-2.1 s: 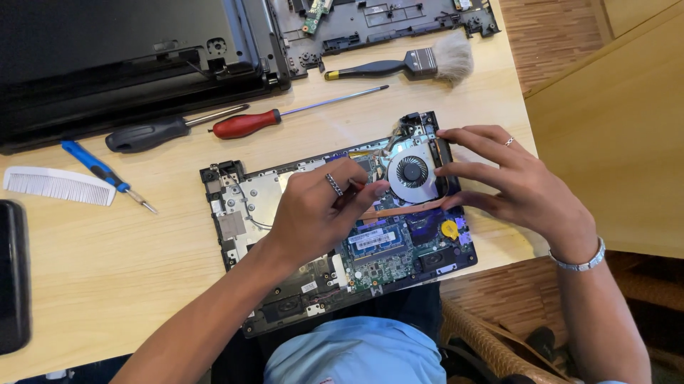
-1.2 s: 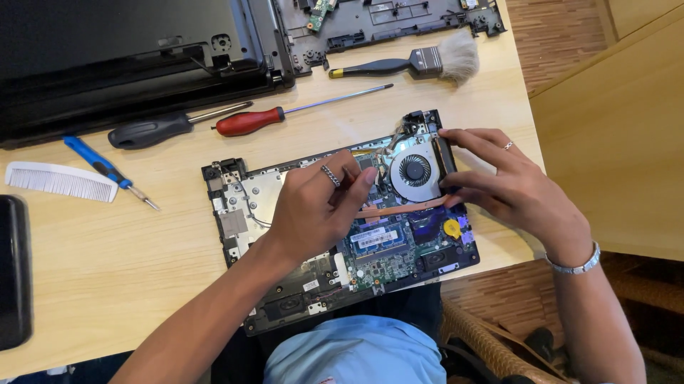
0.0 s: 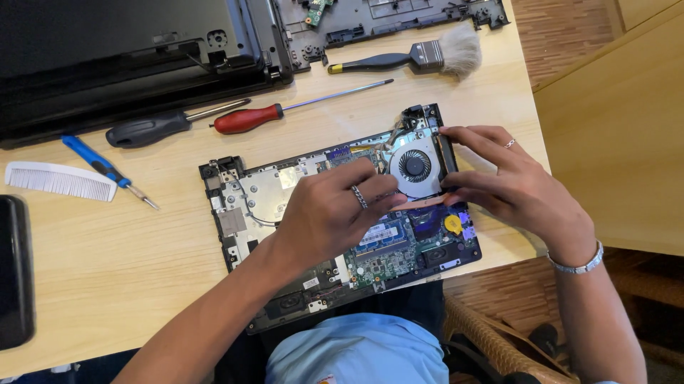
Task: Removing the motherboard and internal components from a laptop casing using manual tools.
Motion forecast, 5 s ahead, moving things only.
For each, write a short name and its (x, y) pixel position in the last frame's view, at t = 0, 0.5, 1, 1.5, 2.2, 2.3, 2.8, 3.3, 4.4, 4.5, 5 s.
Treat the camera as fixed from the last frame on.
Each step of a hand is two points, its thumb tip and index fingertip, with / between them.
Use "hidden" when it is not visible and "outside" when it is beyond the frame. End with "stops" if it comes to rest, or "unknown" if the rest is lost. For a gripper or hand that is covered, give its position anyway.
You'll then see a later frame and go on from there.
copper heat pipe with heatsink: (419, 204) (419, 203) (418, 204) (435, 187) (372, 157) (359, 147) (268, 83) (178, 36) (147, 27) (137, 27) (137, 27)
small red precision screwdriver: (371, 190) (381, 196) (365, 191) (318, 165) (239, 225) (235, 227) (238, 230) (238, 235) (250, 234) (250, 234) (247, 212)
left hand: (401, 197)/(388, 193) (400, 201)/(390, 193) (396, 195)/(368, 199) (334, 152)/(328, 171) (259, 200)/(213, 219) (259, 204)/(214, 220) (264, 208)/(230, 226) (264, 208)/(234, 224) (270, 211)/(243, 228) (271, 209)/(243, 227) (267, 194)/(218, 210)
right hand: (450, 197)/(446, 180) (455, 193)/(446, 178) (457, 189)/(449, 177) (467, 183)/(474, 166) (406, 161)/(411, 142) (391, 147)/(397, 128) (299, 84)/(306, 59) (204, 35)/(216, 14) (183, 23)/outside (221, 9)/outside (430, 182)/(414, 145)

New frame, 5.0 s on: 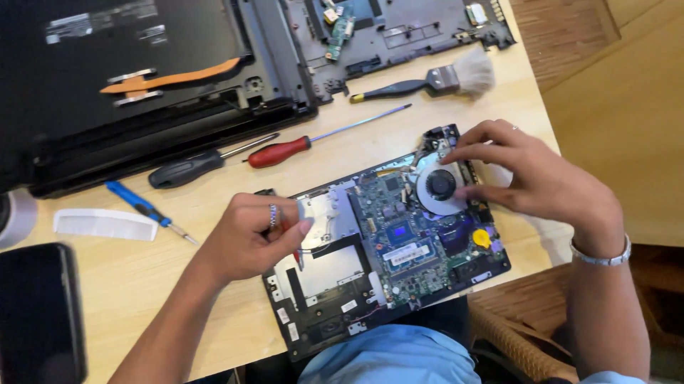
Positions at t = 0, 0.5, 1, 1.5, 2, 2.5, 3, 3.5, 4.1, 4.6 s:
silver laptop cooling fan: (440, 185) (440, 184) (441, 183) (443, 189) (481, 172) (201, 15) (188, 32) (196, 29) (191, 29) (192, 38)
small red precision screwdriver: (293, 241) (300, 243) (298, 240) (299, 242) (304, 250) hidden hidden hidden hidden (301, 255)
left hand: (311, 222)/(266, 241) (317, 222)/(275, 244) (315, 223)/(276, 244) (315, 224)/(279, 245) (317, 224)/(277, 243) (313, 232)/(287, 252) (312, 230)/(288, 249) (312, 230)/(283, 254) (312, 229)/(281, 251) (314, 228)/(299, 243)
right hand: (461, 198)/(442, 163) (469, 211)/(454, 158) (470, 201)/(462, 157) (463, 195)/(462, 149) (501, 176)/(497, 129) (217, 2)/outside (204, 6)/outside (204, 18)/outside (209, 23)/outside (256, 7)/outside

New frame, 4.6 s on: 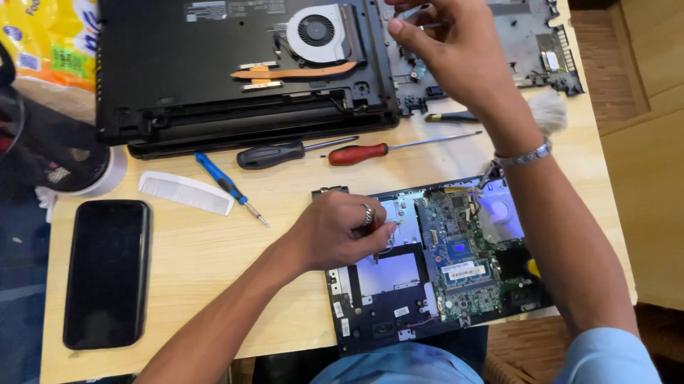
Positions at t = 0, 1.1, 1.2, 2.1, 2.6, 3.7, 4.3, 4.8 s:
small red precision screwdriver: (374, 250) (380, 221) (381, 221) (380, 222) (387, 221) stops
left hand: (393, 226)/(371, 239) (397, 212)/(374, 229) (397, 213)/(376, 229) (395, 215)/(376, 228) (401, 213)/(387, 228) (405, 216)/(390, 228) stops
right hand: (391, 21)/(389, 6) (502, 195)/(492, 193) (498, 185)/(492, 186) (498, 188)/(487, 188) (491, 197)/(480, 193) (502, 196)/(482, 188) stops

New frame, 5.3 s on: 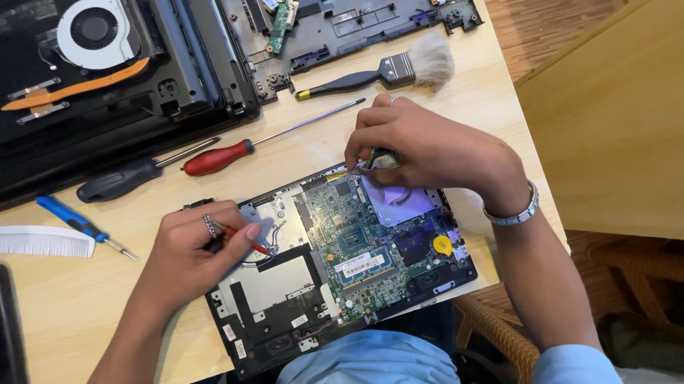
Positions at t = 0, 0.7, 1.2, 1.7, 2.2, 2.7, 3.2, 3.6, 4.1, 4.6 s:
small red precision screwdriver: (242, 237) (243, 239) (242, 239) (242, 239) (243, 239) (243, 238) (374, 215) (427, 204) (459, 273) (462, 269)
left hand: (257, 227)/(256, 244) (257, 228)/(257, 245) (258, 227)/(252, 245) (258, 228)/(255, 245) (258, 229)/(256, 244) (259, 228)/(252, 243) (391, 218)/(390, 234) (438, 205)/(435, 207) (457, 292)/(456, 278) (460, 287)/(462, 274)
right hand: (374, 180)/(354, 170) (377, 175)/(358, 165) (379, 175)/(362, 160) (373, 165)/(372, 161) (375, 176)/(369, 159) (383, 179)/(369, 158) (382, 179)/(371, 155) (383, 170)/(371, 155) (374, 180)/(370, 152) (373, 180)/(370, 151)

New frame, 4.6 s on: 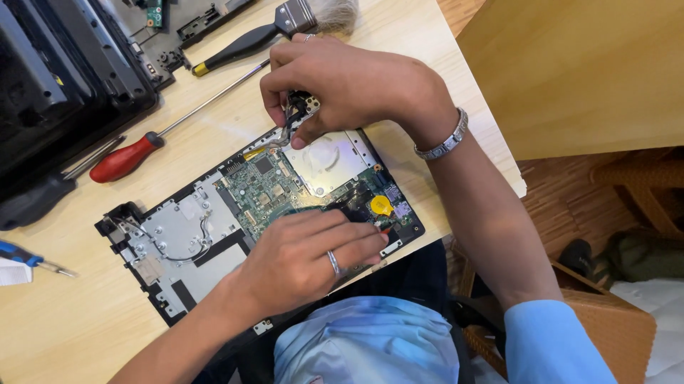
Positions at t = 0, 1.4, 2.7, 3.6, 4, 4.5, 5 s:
left hand: (382, 252)/(383, 238) (385, 234)/(411, 236) (410, 229)/(425, 245) (431, 259)/(451, 239) (405, 234)/(416, 253) (441, 245)/(456, 222) (428, 252)/(421, 236)
right hand: (297, 151)/(284, 120) (415, 232)/(420, 231) (429, 227)/(434, 225) (422, 233)/(416, 235) (421, 244)/(439, 235) (423, 216)/(433, 230) (417, 225)/(420, 226)

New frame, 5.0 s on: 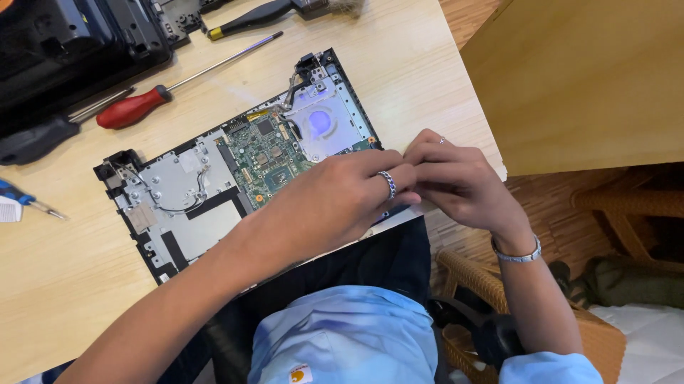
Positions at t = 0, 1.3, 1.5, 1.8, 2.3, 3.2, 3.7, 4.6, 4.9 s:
left hand: (415, 199)/(410, 187) (376, 196)/(410, 184) (375, 202)/(410, 205) (425, 197)/(413, 193) (415, 196)/(416, 183) (409, 189)/(424, 176) (451, 181)/(383, 193) (200, 159)/(160, 206) (204, 170)/(156, 210)
right hand: (407, 183)/(408, 187) (403, 193)/(410, 189) (413, 195)/(420, 193) (417, 191)/(421, 192) (411, 185)/(403, 193) (410, 179)/(398, 194) (410, 193)/(417, 194) (388, 202)/(395, 187) (378, 200)/(384, 187)

